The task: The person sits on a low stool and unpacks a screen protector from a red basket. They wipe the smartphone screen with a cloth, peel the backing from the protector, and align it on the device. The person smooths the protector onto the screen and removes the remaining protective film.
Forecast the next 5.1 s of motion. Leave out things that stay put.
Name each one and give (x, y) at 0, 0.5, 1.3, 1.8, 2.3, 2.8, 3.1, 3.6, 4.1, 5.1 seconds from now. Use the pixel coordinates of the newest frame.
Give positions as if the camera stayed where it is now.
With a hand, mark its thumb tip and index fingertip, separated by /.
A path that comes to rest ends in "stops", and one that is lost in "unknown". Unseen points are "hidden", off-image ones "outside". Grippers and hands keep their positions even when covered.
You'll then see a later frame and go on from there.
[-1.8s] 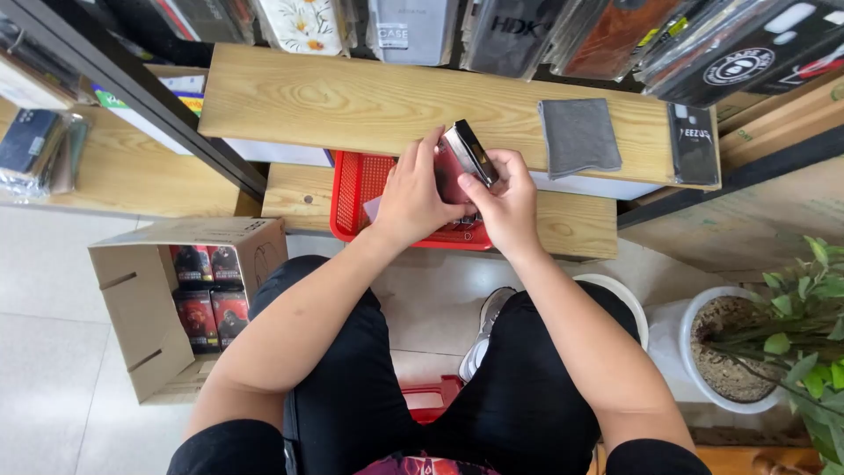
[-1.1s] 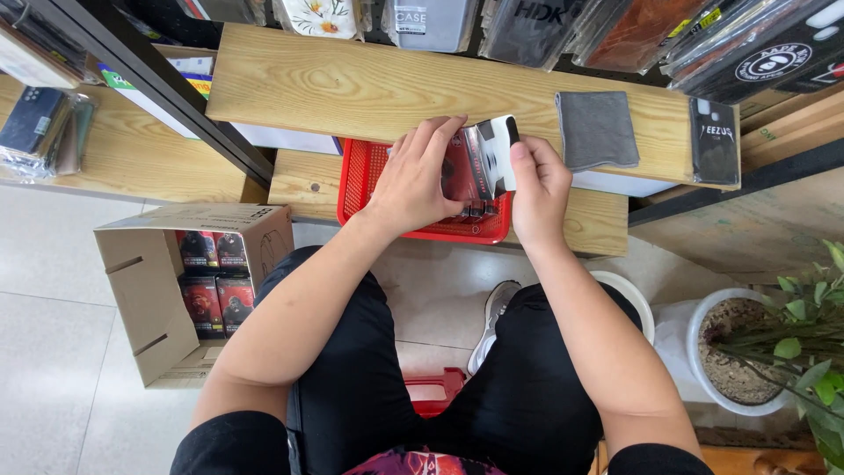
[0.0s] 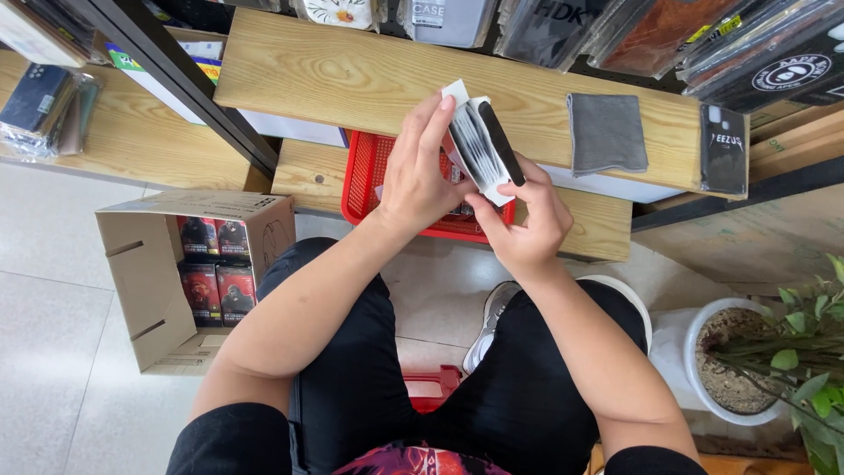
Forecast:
red and black gorilla-print box: (475, 150) (501, 117) (491, 126) (425, 99) (360, 76) (391, 87) (410, 96) (403, 94) (396, 90) (396, 90)
stack of white-sleeved screen protectors: (476, 148) hidden hidden (516, 137) (535, 128) (532, 136) (516, 154) (521, 152) (498, 109) (498, 100)
left hand: (486, 159)/(448, 97) (472, 154)/(404, 80) (488, 146)/(460, 103) (395, 80)/(386, 80) (343, 102)/(340, 110) (358, 111)/(350, 146) (419, 155)/(400, 137) (386, 153)/(395, 119) (498, 138)/(493, 98) (489, 106)/(483, 80)
right hand: (470, 194)/(501, 193) (542, 155)/(570, 158) (574, 124)/(536, 115) (533, 117)/(534, 119) (583, 117)/(581, 127) (575, 119)/(576, 126) (546, 135)/(549, 136) (548, 135)/(552, 137) (508, 102)/(506, 89) (505, 117)/(508, 101)

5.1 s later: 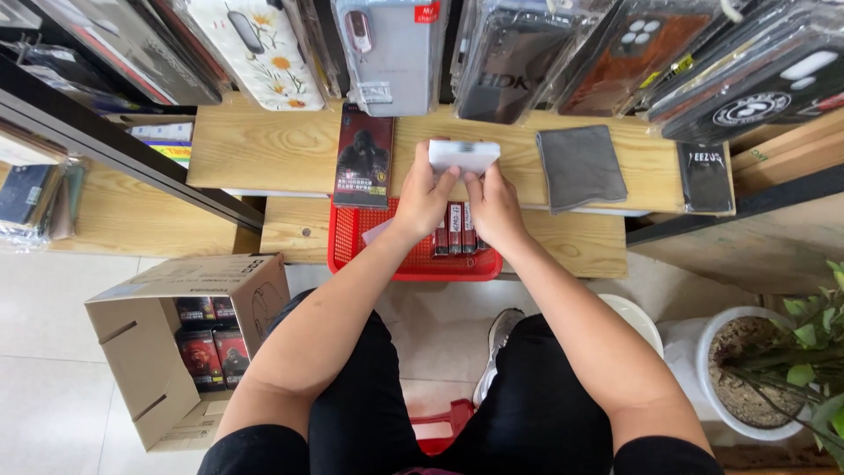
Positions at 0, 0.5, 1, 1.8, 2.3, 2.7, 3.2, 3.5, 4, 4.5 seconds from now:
white protector sleeve: hidden hidden hidden hidden hidden hidden hidden hidden (467, 163) (433, 220)
left hand: (454, 167)/(446, 141) (446, 167)/(442, 160) (448, 176)/(444, 168) (449, 184)/(434, 156) (450, 179)/(434, 155) (447, 180)/(432, 161) (449, 180)/(436, 162) (453, 186)/(441, 161) (455, 190)/(443, 165) (429, 179)/(469, 176)
right hand: (472, 175)/(474, 156) (470, 177)/(469, 166) (473, 183)/(470, 169) (476, 176)/(481, 174) (449, 180)/(491, 146) (462, 183)/(495, 149) (464, 175)/(491, 154) (474, 170)/(492, 156) (480, 162)/(482, 164) (447, 231)/(443, 237)

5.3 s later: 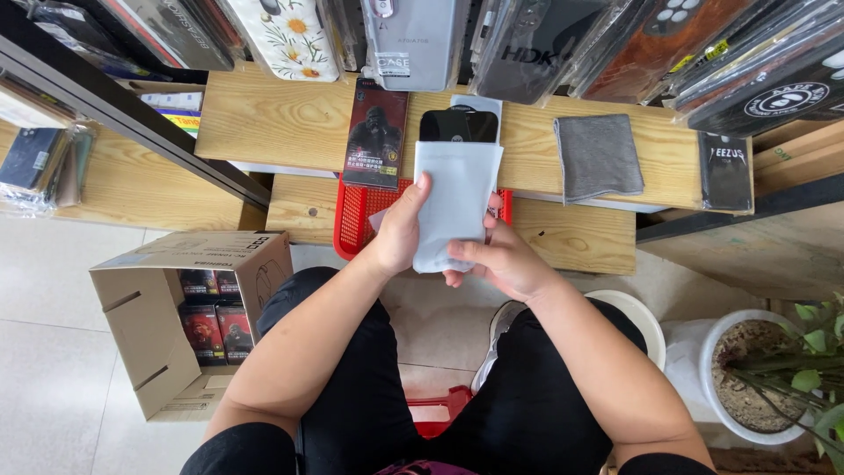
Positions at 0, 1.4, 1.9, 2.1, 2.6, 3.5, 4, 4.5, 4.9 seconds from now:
white protector sleeve: (455, 207) (496, 311) (485, 301) (480, 273) (461, 220) (455, 248) (462, 273) (438, 273) (417, 260)
black screen protector with eagle logo: (459, 129) (570, 194) (570, 193) (558, 226) (532, 232) (529, 234) (527, 227) (476, 255) (455, 251)
left hand: (435, 158)/(494, 187) (495, 292)/(546, 284) (499, 273)/(530, 265) (491, 236)/(503, 262) (459, 213)/(453, 227) (464, 226)/(463, 237) (466, 229)/(486, 239) (464, 201)/(514, 227) (432, 187)/(492, 212)
right hand: (442, 244)/(442, 239) (667, 137)/(602, 124) (661, 136)/(601, 117) (634, 146)/(561, 145) (596, 156)/(523, 167) (583, 146)/(520, 162) (597, 142)/(531, 150) (551, 168)/(496, 164) (518, 208)/(485, 158)

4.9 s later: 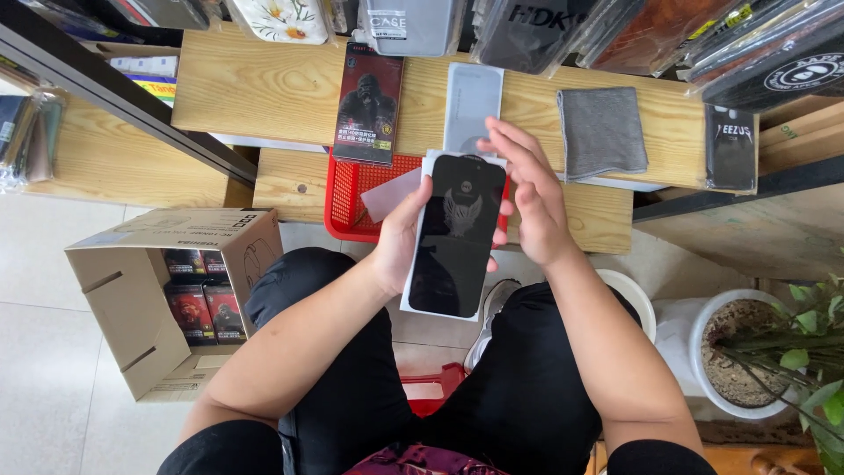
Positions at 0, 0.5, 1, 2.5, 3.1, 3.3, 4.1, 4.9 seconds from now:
white protector sleeve: (415, 244) (411, 156) (361, 126) (396, 140) (421, 156) (394, 136) (425, 164) (425, 161)
black screen protector with eagle logo: (456, 235) (445, 222) (407, 186) (427, 210) (443, 226) (426, 205) (443, 228) (446, 225)
left hand: (432, 166)/(496, 194) (412, 155)/(462, 171) (356, 129)/(445, 137) (395, 142)/(462, 156) (411, 154)/(466, 167) (389, 148)/(458, 159) (431, 156)/(479, 177) (428, 166)/(478, 173)
right hand: (526, 190)/(490, 134) (482, 219)/(457, 160) (414, 325)/(378, 268) (426, 287)/(395, 233) (478, 217)/(466, 143) (433, 292)/(403, 226) (442, 258)/(416, 194) (471, 205)/(466, 142)

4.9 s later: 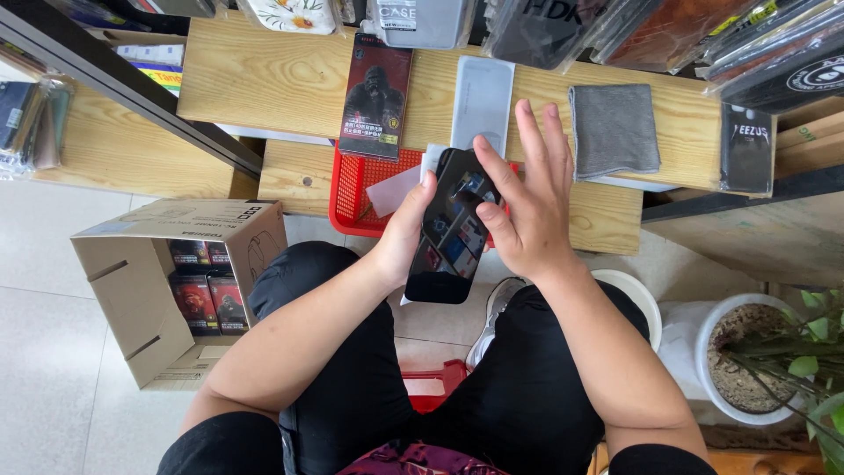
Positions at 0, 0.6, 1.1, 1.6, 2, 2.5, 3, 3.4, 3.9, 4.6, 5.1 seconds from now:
white protector sleeve: (431, 158) (410, 147) (422, 273) (409, 243) (401, 243) (405, 249) (402, 249) (402, 234) (434, 240) (449, 235) (452, 221)
black screen protector with eagle logo: (451, 224) (449, 216) (418, 187) (386, 167) (403, 173) (389, 173) (399, 174) (415, 180) (459, 214) (473, 221) (466, 251)
left hand: (434, 163)/(486, 171) (410, 152)/(463, 159) (364, 132)/(451, 135) (330, 124)/(401, 113) (331, 115)/(409, 100) (315, 126)/(389, 102) (331, 125)/(385, 99) (368, 126)/(387, 102) (434, 170)/(451, 127) (492, 237)/(491, 150) (496, 228)/(464, 135)
right hand: (477, 204)/(473, 139) (487, 191)/(493, 128) (466, 239)/(451, 166) (472, 295)/(439, 223) (440, 319)/(405, 254) (469, 295)/(434, 231) (460, 303)/(428, 240) (448, 316)/(414, 258) (479, 266)/(441, 214) (506, 231)/(480, 171) (480, 198)/(495, 135)

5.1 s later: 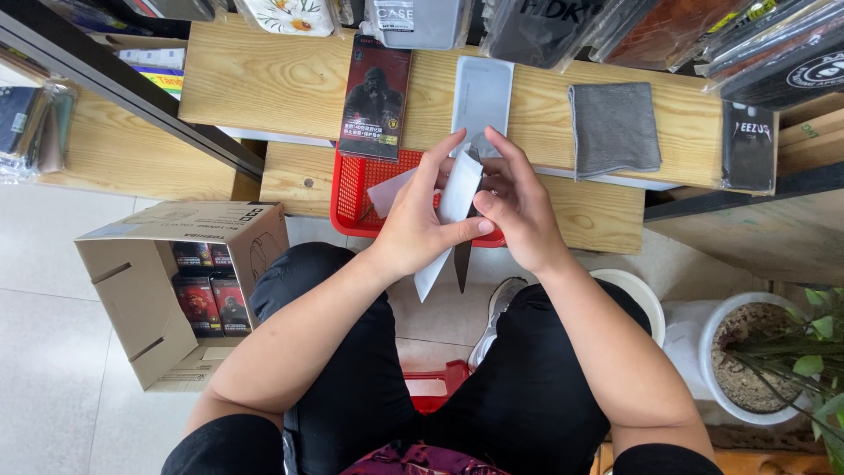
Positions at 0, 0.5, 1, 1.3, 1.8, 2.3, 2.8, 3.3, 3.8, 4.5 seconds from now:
white protector sleeve: (450, 218) (447, 212) (435, 206) (437, 203) stops
black screen protector with eagle logo: (464, 248) (466, 249) (508, 203) (515, 204) (523, 205) (522, 207) (521, 209) (520, 207) (517, 204) (515, 202)
left hand: (494, 224)/(461, 132) (496, 223)/(458, 125) (475, 203)/(447, 124) (475, 203)/(451, 126) (476, 204)/(456, 126) (468, 196)/(446, 124) (467, 195)/(447, 125) (468, 194)/(449, 125) (470, 195)/(456, 129) (469, 195)/(456, 130)
right hand: (478, 195)/(493, 132) (475, 197)/(485, 137) (543, 154)/(477, 141) (561, 154)/(488, 139) (583, 161)/(489, 156) (579, 174)/(499, 135) (576, 182)/(498, 137) (573, 174)/(495, 143) (571, 150)/(482, 144) (568, 145)/(485, 141)

